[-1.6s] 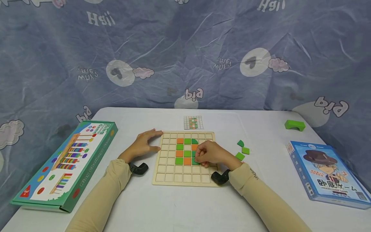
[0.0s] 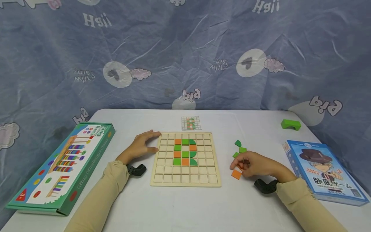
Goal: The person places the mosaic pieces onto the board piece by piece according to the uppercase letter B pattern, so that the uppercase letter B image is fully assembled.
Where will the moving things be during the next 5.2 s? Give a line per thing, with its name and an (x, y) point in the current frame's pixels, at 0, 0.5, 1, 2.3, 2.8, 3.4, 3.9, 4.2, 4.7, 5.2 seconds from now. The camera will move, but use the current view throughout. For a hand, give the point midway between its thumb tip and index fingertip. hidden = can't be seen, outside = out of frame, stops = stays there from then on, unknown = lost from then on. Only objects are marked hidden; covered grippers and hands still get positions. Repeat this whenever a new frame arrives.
orange square tile: (237, 174) (233, 172) (223, 166) (185, 163) (179, 166) (177, 170) stops
right hand: (242, 174) (239, 174) (230, 167) (192, 165) (185, 168) (183, 172) (183, 169) (191, 156) (220, 140) (242, 143)

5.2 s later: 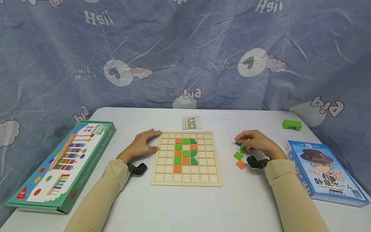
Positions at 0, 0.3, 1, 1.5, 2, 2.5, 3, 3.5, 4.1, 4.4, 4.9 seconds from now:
light green square tile: (244, 150) (244, 150) (238, 146) (235, 144) (220, 143) (207, 150) (200, 161) (197, 166) (195, 168) stops
right hand: (243, 143) (249, 147) (245, 148) (241, 146) (227, 145) (214, 152) (208, 163) (205, 168) (203, 170) (202, 170) (204, 165)

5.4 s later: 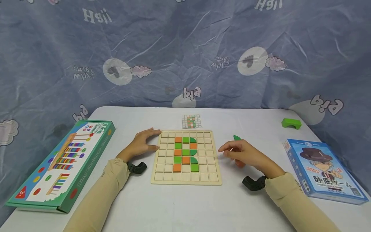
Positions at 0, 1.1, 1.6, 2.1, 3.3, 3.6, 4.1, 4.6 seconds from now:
light green square tile: hidden (236, 153) (232, 151) (216, 150) (182, 169) (180, 173) (177, 176) (177, 176)
right hand: (225, 153) (243, 155) (239, 153) (223, 152) (190, 171) (187, 176) (184, 178) (192, 171)

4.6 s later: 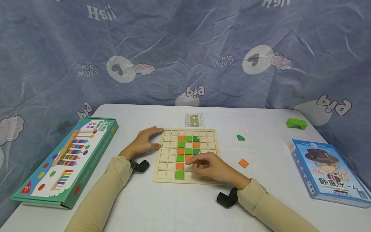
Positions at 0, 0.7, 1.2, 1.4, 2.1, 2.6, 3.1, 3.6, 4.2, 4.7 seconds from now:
orange square tile: (243, 163) (243, 163) (243, 163) (243, 163) (241, 164) (239, 162) (229, 160) (215, 161) (196, 167) (188, 174)
right hand: (194, 170) (237, 157) (247, 158) (249, 161) (246, 165) (246, 164) (235, 162) (223, 163) (204, 170) (196, 176)

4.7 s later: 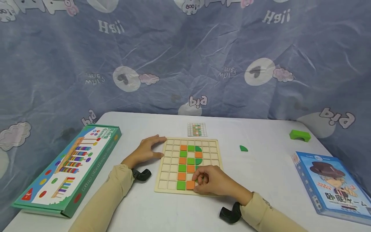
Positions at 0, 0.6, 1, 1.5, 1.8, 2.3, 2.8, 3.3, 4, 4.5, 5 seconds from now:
dark green quarter-circle tile: (243, 149) (243, 149) (243, 149) (243, 149) (243, 149) (243, 148) (244, 149) (240, 147) (218, 156) (207, 170) (200, 186)
right hand: (198, 187) (198, 186) (209, 166) (239, 142) (248, 142) (247, 147) (247, 149) (245, 145) (225, 157) (213, 171) (207, 185)

